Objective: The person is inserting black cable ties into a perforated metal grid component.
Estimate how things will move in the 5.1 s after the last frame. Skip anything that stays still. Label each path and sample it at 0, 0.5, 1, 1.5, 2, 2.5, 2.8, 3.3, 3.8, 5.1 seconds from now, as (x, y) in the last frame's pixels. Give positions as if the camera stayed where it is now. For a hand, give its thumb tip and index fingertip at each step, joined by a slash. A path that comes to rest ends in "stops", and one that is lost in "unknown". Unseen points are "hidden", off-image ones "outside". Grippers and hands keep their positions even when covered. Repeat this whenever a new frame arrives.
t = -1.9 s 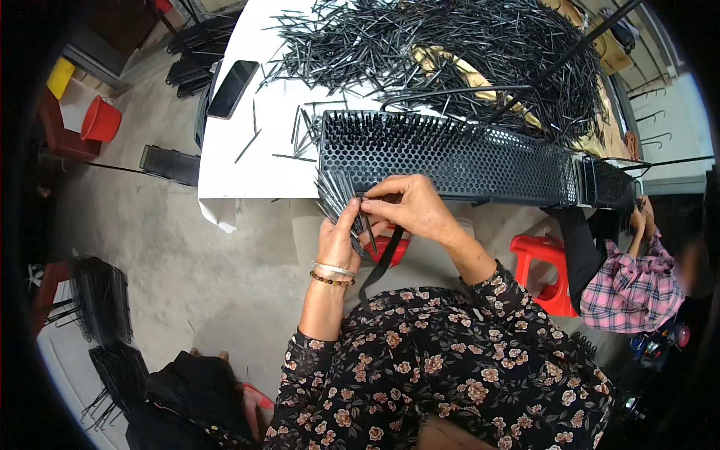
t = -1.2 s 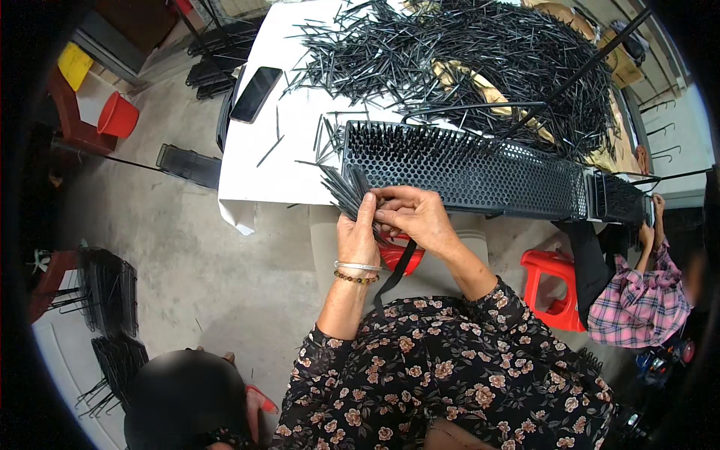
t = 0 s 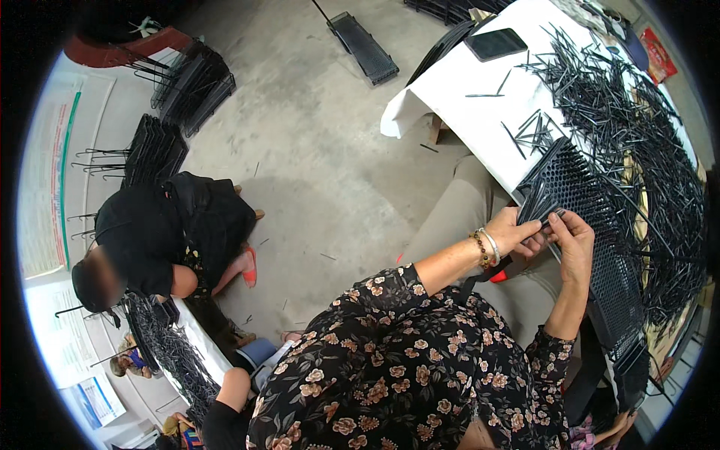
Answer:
right hand: (553, 215)/(550, 214) (592, 179)/(595, 170) (581, 175)/(584, 166) (563, 174)/(570, 159) (558, 174)/(561, 163) (563, 170)/(566, 164) (558, 203)/(553, 201) (580, 200)/(581, 194) (581, 201)/(581, 190) (570, 181)/(574, 176)

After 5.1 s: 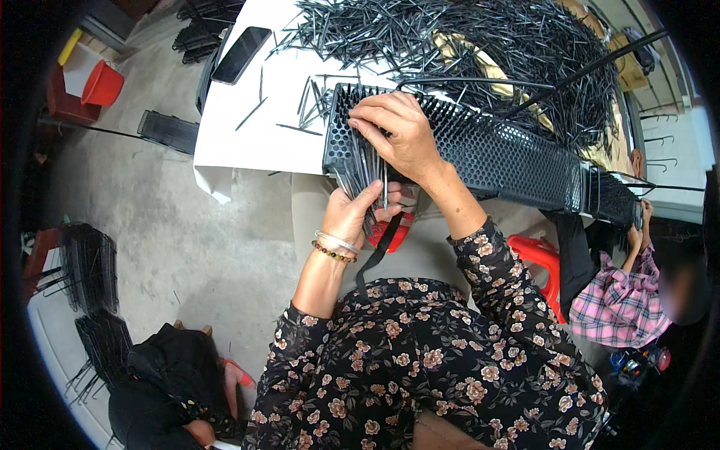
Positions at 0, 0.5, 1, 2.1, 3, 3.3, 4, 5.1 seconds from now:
left hand: (379, 181)/(386, 179) (379, 184)/(385, 181) (377, 185)/(384, 178) (373, 179)/(381, 180) (367, 180)/(375, 189) (374, 185)/(382, 191) (381, 191)/(388, 187) (384, 189)/(390, 185)
right hand: (358, 123)/(359, 115) (385, 114)/(383, 108) (382, 162)/(384, 163) (393, 97)/(392, 87) (376, 122)/(375, 111) (382, 124)/(379, 120) (401, 106)/(397, 99) (387, 124)/(385, 114)

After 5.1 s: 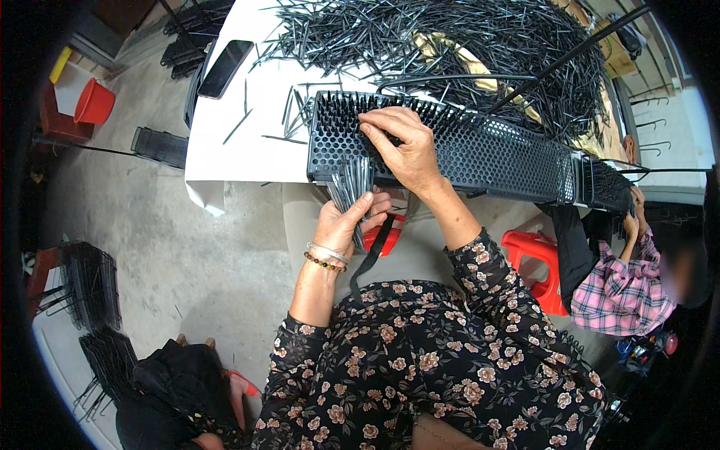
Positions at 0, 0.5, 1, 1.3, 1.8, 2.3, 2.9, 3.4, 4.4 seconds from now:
bundle of black cable ties: (352, 187) (351, 186) (345, 186) (346, 187) (352, 187) (362, 187) (387, 186) stops
left hand: (370, 193)/(376, 189) (372, 191)/(379, 186) (363, 187)/(370, 184) (362, 189)/(372, 188) (369, 193)/(379, 190) (379, 194)/(386, 191) (405, 193)/(411, 192) stops
right hand: (368, 128)/(366, 118) (372, 162)/(372, 160) (403, 115)/(399, 108) (398, 113)/(396, 103) (389, 128)/(389, 115) (381, 136)/(379, 123) (415, 161)/(415, 152) (417, 163)/(414, 160) (425, 122)/(429, 112)

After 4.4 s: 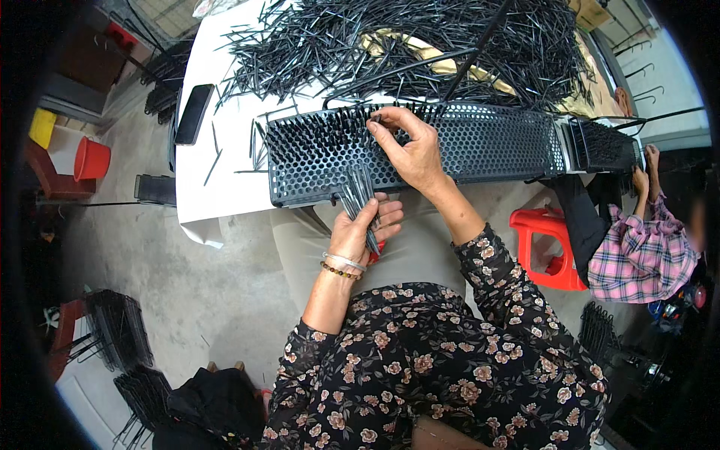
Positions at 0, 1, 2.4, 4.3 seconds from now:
right hand: (373, 127)/(377, 116) (375, 135)/(374, 125) (381, 160)/(379, 157) (383, 138)/(378, 126)

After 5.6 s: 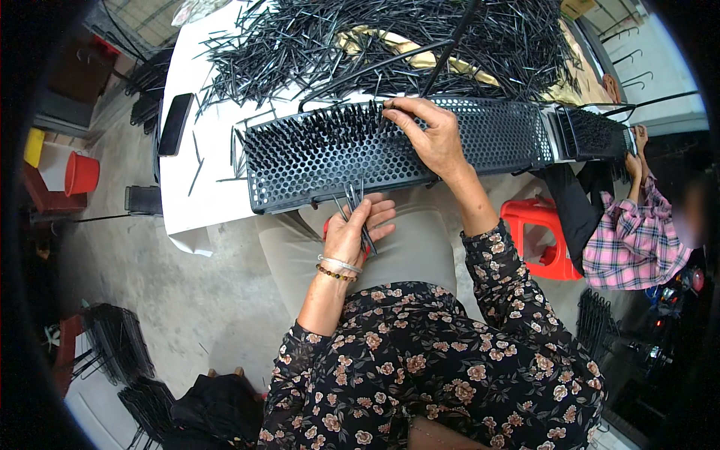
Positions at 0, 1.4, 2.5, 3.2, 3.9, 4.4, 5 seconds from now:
bundle of black cable ties: (356, 209) (359, 210) (368, 202) (376, 198) stops
left hand: (364, 199)/(380, 197) (368, 199)/(383, 197) (378, 193)/(394, 191) (389, 192)/(401, 194) (392, 195)/(407, 197) stops
right hand: (393, 115)/(391, 105) (389, 125)/(388, 114) (389, 149)/(387, 135) (403, 101)/(406, 86) (390, 169)/(386, 167) (427, 96)/(423, 93) (404, 120)/(404, 111)

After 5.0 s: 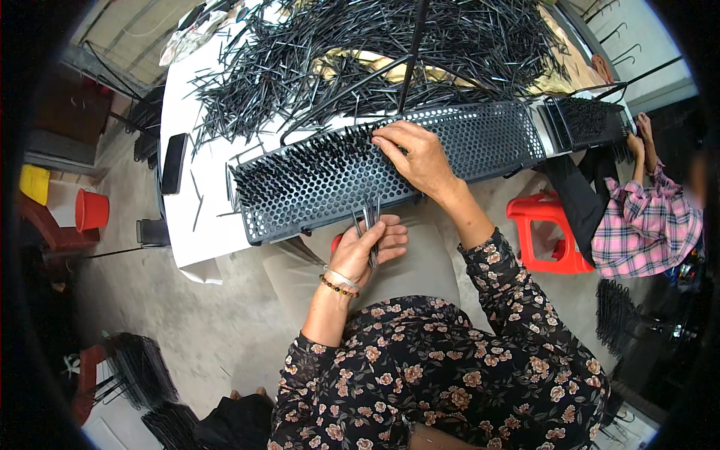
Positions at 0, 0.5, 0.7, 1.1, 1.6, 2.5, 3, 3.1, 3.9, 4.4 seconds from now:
bundle of black cable ties: (368, 224) (368, 226) (361, 231) (368, 231) (371, 230) (372, 231) (368, 238) (368, 241) (389, 236) (393, 232)
left hand: (380, 220)/(394, 219) (379, 217)/(398, 217) (376, 212)/(394, 209) (378, 213)/(394, 213) (384, 220)/(397, 217) (381, 219)/(398, 216) (374, 222)/(389, 218) (374, 225)/(386, 218) (392, 238)/(403, 224) (395, 234)/(407, 221)
right hand: (379, 141)/(379, 133) (373, 203)/(375, 207) (397, 156)/(396, 157) (404, 115)/(404, 105) (398, 120)/(396, 109) (396, 132)/(395, 123) (396, 124)/(393, 115) (395, 123)/(393, 114) (395, 122)/(392, 114) (392, 130)/(391, 120)

